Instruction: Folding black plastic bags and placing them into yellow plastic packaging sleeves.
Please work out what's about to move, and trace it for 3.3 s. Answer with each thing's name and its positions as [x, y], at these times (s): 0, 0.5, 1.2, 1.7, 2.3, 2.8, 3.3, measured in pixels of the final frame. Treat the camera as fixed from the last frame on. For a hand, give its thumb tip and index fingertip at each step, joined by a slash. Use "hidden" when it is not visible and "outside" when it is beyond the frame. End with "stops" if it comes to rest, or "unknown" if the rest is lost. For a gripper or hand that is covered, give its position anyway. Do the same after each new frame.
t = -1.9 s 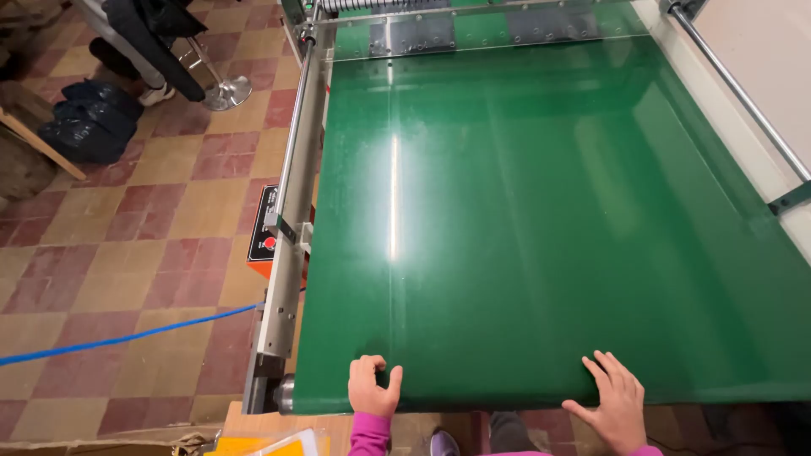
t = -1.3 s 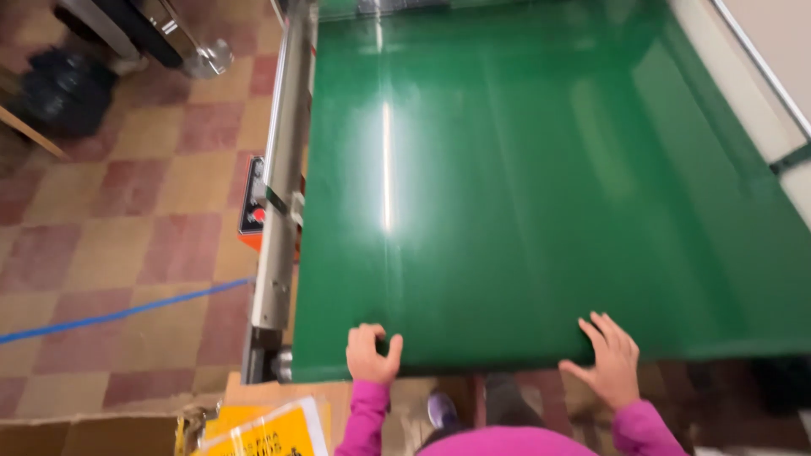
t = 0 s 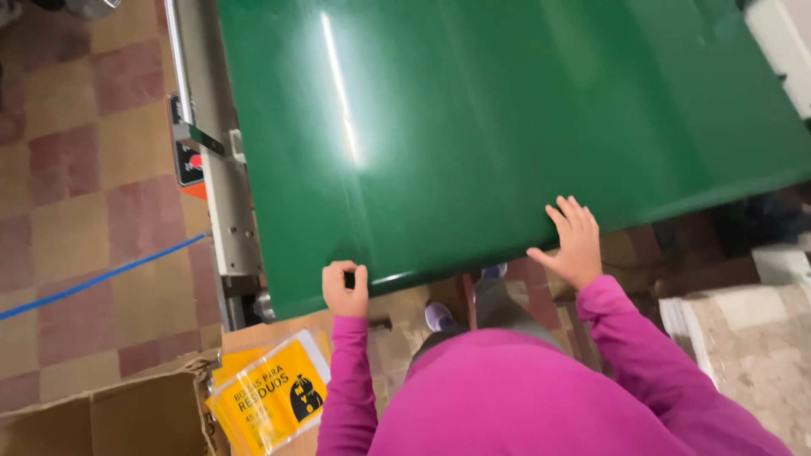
left hand: [361, 267]/[354, 270] [360, 271]/[354, 276] [357, 272]/[351, 281] [357, 272]/[351, 281] [358, 270]/[353, 278] [368, 280]/[361, 284] [454, 331]/[441, 322]
right hand: [530, 249]/[550, 207] [535, 262]/[557, 219] [535, 261]/[554, 223] [534, 260]/[554, 222] [534, 254]/[555, 218] [539, 254]/[556, 217] [511, 295]/[505, 263]

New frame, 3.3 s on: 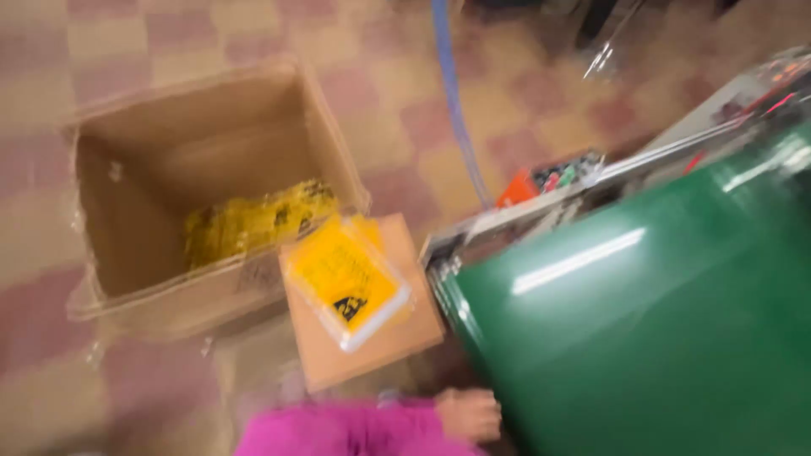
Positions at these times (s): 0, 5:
left hand: [470, 392]/[477, 377] [501, 381]/[519, 368]
right hand: outside/[567, 450] outside

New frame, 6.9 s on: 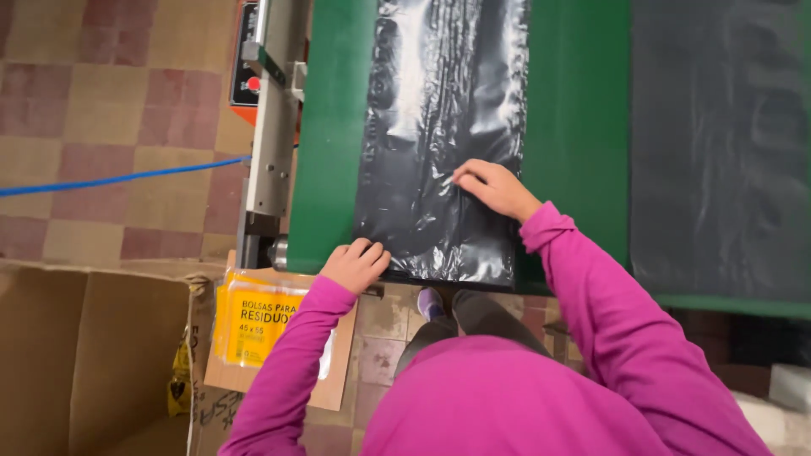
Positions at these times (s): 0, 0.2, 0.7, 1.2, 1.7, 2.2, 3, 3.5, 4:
black plastic bag stack: [446, 133] [448, 138] [448, 135] [450, 107] [455, 117] [447, 117] [455, 186] [476, 189] [512, 227]
left hand: [376, 271]/[383, 250] [372, 270]/[378, 257] [380, 152]/[376, 144] [374, 134]/[365, 130] [375, 130]/[366, 127] [373, 126]/[365, 130] [451, 177]/[448, 140] [437, 243]/[426, 190] [490, 244]/[490, 248]
right hand: [464, 180]/[458, 182] [490, 182]/[473, 195] [515, 205]/[513, 188] [515, 196]/[531, 172] [516, 67]/[530, 48] [494, 46]/[501, 28] [440, 161]/[444, 130] [539, 192]/[569, 159] [533, 270]/[526, 265]

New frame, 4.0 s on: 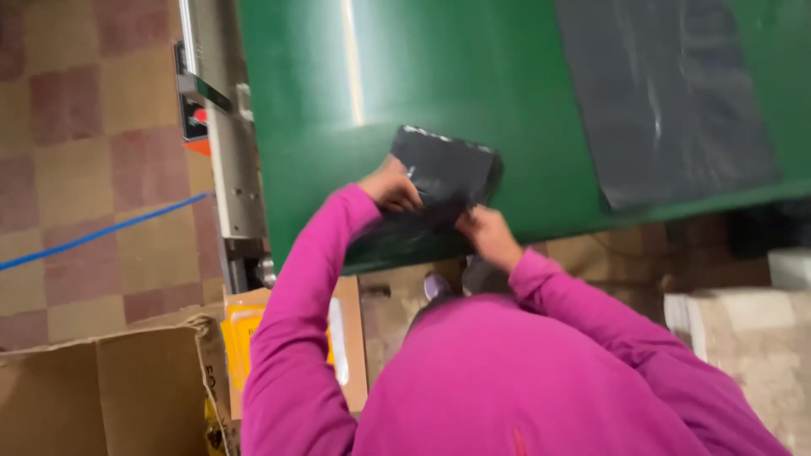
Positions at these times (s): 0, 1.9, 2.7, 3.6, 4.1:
black plastic bag stack: [437, 184] [374, 231] stops
black plastic bag stack: [665, 95] [558, 101] [585, 152] [588, 183] [599, 190]
left hand: [414, 207]/[416, 211] [514, 76]/[507, 80] [528, 68]/[517, 54] [602, 199]/[592, 193] [584, 155]/[554, 128]
right hand: [458, 223]/[452, 219] outside [665, 147]/[680, 96] [608, 243]/[588, 217] [680, 195]/[709, 176]

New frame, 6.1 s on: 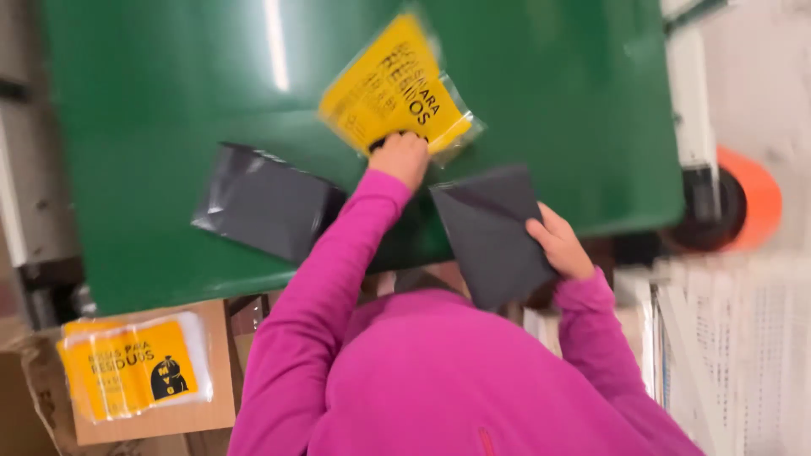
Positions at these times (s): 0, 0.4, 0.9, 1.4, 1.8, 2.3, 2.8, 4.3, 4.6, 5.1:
black plastic bag stack: [266, 203] [266, 203] [266, 203] [266, 203] [289, 211] [349, 182] [358, 184] [314, 247] [307, 247] [320, 140]
black plastic bag stack: [494, 234] [462, 219] [431, 220] [445, 216] hidden hidden hidden hidden hidden hidden
yellow printed packaging sleeve: [399, 91] [429, 87] [420, 104] [432, 151] [420, 156] [428, 145] stops
yellow printed packaging sleeve: [136, 366] [136, 366] [136, 366] [136, 366] [136, 366] [149, 358] [150, 340] [249, 142] [252, 153] [321, 119]
left hand: [422, 156]/[418, 153] [463, 168]/[460, 139] [380, 181]/[369, 178] [394, 201]/[387, 196] [243, 189]/[211, 176] [187, 338]/[181, 340] [152, 347]/[161, 348] [261, 230]/[244, 219] [247, 236]/[235, 236] [236, 155]/[224, 147]
right hand: [530, 218]/[520, 200] [493, 213]/[495, 202] [473, 166]/[470, 173] [496, 197]/[496, 207] [429, 203]/[441, 185] [348, 169]/[355, 164] [358, 172]/[363, 168] [323, 198]/[332, 184] [322, 186]/[329, 187] [387, 117]/[390, 131]

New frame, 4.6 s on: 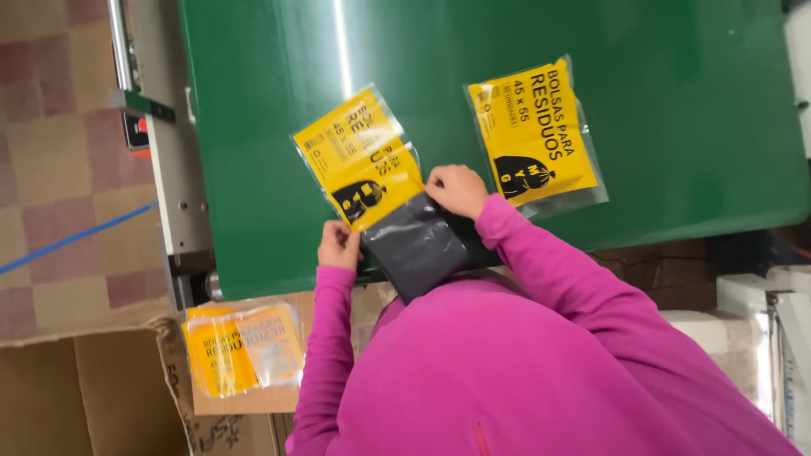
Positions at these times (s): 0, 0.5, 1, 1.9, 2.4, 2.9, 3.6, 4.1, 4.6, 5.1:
black plastic bag stack: [409, 243] [440, 137] hidden hidden hidden hidden hidden hidden hidden hidden
yellow printed packaging sleeve: [535, 137] [535, 137] [535, 137] [499, 204] [599, 247] [686, 425] [660, 411] [692, 423] outside outside
yellow printed packaging sleeve: [359, 158] [432, 120] [494, 131] [486, 131] [578, 214] [602, 426] outside outside outside outside
left hand: [357, 232]/[348, 231] [366, 154]/[357, 147] [490, 159]/[477, 131] [534, 160]/[510, 103] [587, 269]/[627, 200] [620, 410]/[631, 398] [697, 371]/[682, 362] [743, 377]/[732, 366] outside outside
right hand: [428, 184]/[433, 185] [509, 110]/[512, 123] [570, 181]/[572, 183] [553, 191]/[553, 193] [640, 291]/[642, 283] outside outside outside outside outside

